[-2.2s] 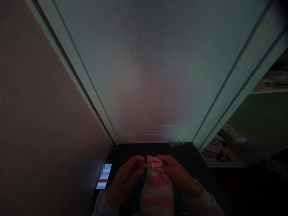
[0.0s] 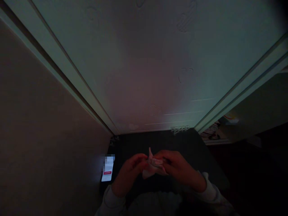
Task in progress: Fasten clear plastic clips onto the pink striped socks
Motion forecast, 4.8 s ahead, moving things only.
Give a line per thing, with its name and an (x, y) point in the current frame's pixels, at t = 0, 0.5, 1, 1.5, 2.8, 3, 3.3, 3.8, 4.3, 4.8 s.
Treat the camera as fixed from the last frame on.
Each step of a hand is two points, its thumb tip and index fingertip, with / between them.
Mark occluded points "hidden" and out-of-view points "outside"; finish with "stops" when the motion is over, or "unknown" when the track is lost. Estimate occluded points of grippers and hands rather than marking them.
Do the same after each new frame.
pink and white striped sock: (154, 166) (155, 171) (158, 171) (157, 165) (159, 167) (158, 165) (156, 165) (156, 168) (157, 167) (157, 165)
left hand: (147, 163)/(149, 159) (147, 165)/(149, 158) (149, 164)/(151, 155) (148, 158)/(151, 160) (141, 157)/(138, 164) (145, 154)/(145, 156) (148, 154)/(147, 168) (148, 155)/(146, 174) (148, 156)/(148, 171) (151, 157)/(148, 168)
right hand: (160, 163)/(152, 163) (156, 162)/(154, 162) (160, 161)/(156, 162) (160, 161)/(156, 161) (165, 162)/(159, 160) (162, 162)/(157, 162) (160, 162)/(155, 162) (161, 164)/(156, 165) (162, 164)/(155, 163) (163, 162)/(154, 160)

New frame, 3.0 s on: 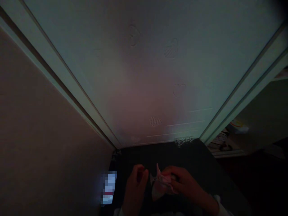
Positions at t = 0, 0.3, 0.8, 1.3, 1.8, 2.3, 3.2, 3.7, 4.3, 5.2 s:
pink and white striped sock: (162, 184) (160, 184) (160, 187) (160, 186) (161, 183) (163, 186) (165, 190) (164, 187) (166, 185) (167, 189)
clear plastic clip: (153, 179) (154, 179) (154, 183) (155, 182) (155, 180) (156, 181) (156, 179) (156, 181) (156, 179) (159, 181)
left hand: (147, 170)/(147, 172) (151, 170)/(150, 187) (150, 172)/(150, 195) (150, 172)/(151, 191) (153, 174)/(151, 187) (155, 183)/(154, 184) (152, 177)/(154, 178) (154, 187)/(153, 177) (151, 179)/(153, 173) (155, 190)/(155, 180)
right hand: (165, 180)/(161, 180) (163, 180)/(159, 180) (165, 182)/(159, 183) (165, 182)/(158, 182) (167, 180)/(158, 178) (167, 179)/(159, 177) (164, 182)/(160, 180) (166, 183)/(160, 179) (165, 179)/(163, 179) (166, 173)/(165, 176)

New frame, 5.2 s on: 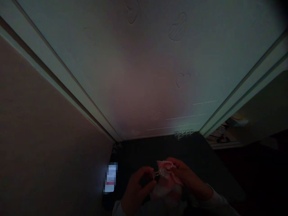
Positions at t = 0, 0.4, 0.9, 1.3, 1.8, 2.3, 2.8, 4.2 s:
pink and white striped sock: (166, 181) (165, 171) (162, 160) (163, 164) (162, 163) (164, 165) (163, 169) (164, 166)
left hand: (155, 182)/(154, 173) (154, 178)/(151, 172) (156, 174)/(153, 168) (157, 182)/(157, 172) (158, 185)/(157, 173) (157, 181)/(157, 171) (154, 175)/(154, 170) (159, 178)/(159, 169)
right hand: (165, 166)/(164, 168) (170, 159)/(163, 161) (165, 166)/(159, 162) (163, 172)/(161, 170) (166, 172)/(163, 173) (164, 172)/(163, 172) (167, 166)/(159, 165) (162, 169)/(162, 169)

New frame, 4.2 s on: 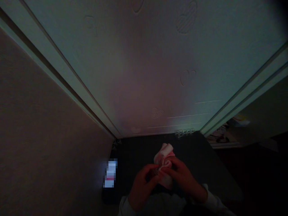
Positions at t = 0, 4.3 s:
pink and white striped sock: (165, 164) (171, 167)
left hand: (159, 176)/(159, 168) (160, 175)/(163, 178)
right hand: (163, 168)/(162, 167) (169, 163)/(167, 165)

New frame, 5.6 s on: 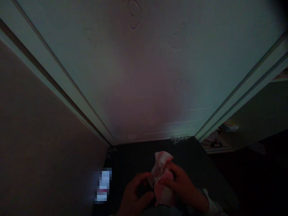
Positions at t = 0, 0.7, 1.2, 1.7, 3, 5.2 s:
pink and white striped sock: (163, 177) (162, 178) (160, 177) (159, 176) (155, 175) (156, 180)
clear plastic clip: (153, 181) (153, 180) (151, 179) (147, 177) (151, 182) hidden
left hand: (151, 192)/(150, 176) (149, 180)/(152, 181) (148, 181)/(150, 178) (140, 171)/(147, 183) (148, 186)/(146, 168) unknown
right hand: (161, 179)/(162, 178) (159, 180)/(160, 180) (157, 179)/(157, 177) (156, 177)/(151, 182) (157, 184)/(151, 178) (157, 174)/(152, 180)

